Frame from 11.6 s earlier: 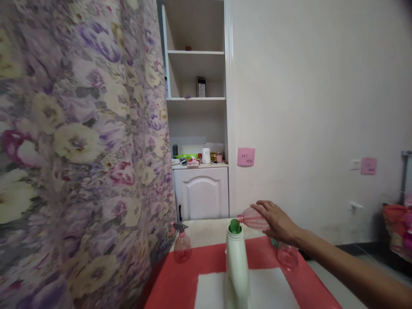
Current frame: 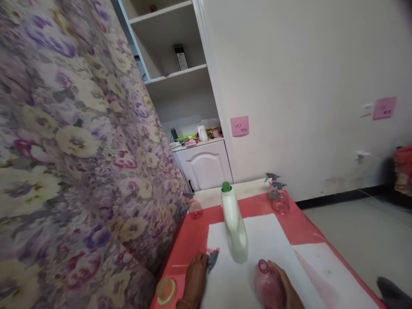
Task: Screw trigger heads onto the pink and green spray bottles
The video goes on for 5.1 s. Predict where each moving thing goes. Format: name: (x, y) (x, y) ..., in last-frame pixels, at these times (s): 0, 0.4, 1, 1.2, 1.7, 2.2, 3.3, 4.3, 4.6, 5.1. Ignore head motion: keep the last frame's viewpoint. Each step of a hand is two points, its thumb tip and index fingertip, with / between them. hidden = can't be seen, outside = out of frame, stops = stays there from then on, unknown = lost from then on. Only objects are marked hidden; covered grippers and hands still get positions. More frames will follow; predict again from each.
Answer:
gray trigger head with pink nozzle: (212, 258) (215, 251) (222, 231) (231, 234) (250, 242) (257, 249) (260, 249) stops
right hand: (270, 293)/(270, 264) (270, 285)/(270, 263) (268, 283)/(270, 260) (268, 285)/(270, 260) (267, 290)/(270, 260) (267, 294)/(268, 260) (269, 287)/(267, 259) (265, 266)/(258, 258) (265, 266)/(262, 263) (265, 264)/(264, 263)

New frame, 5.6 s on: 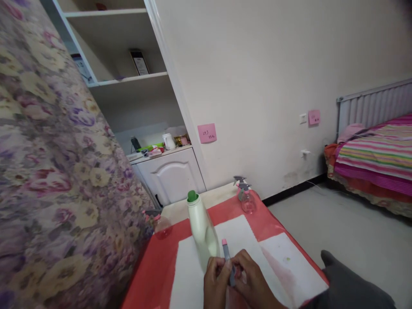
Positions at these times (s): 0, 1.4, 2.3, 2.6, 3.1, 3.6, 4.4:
pink translucent spray bottle: (236, 297) (239, 301) (241, 298) (241, 303) (240, 303) (241, 307) (240, 306)

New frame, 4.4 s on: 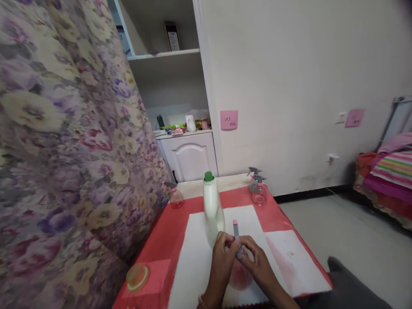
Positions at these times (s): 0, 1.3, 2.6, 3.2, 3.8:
pink translucent spray bottle: (240, 275) (240, 274) (240, 274) (241, 270) (225, 279)
gray trigger head with pink nozzle: (237, 238) (238, 238) (238, 239) (238, 242) (223, 250)
left hand: (238, 239)/(234, 247) (239, 240)/(236, 247) (239, 240)/(236, 247) (240, 273)/(232, 245) (231, 299)/(221, 255)
right hand: (237, 252)/(235, 245) (239, 253)/(238, 243) (240, 253)/(238, 244) (242, 287)/(246, 253) (239, 289)/(237, 256)

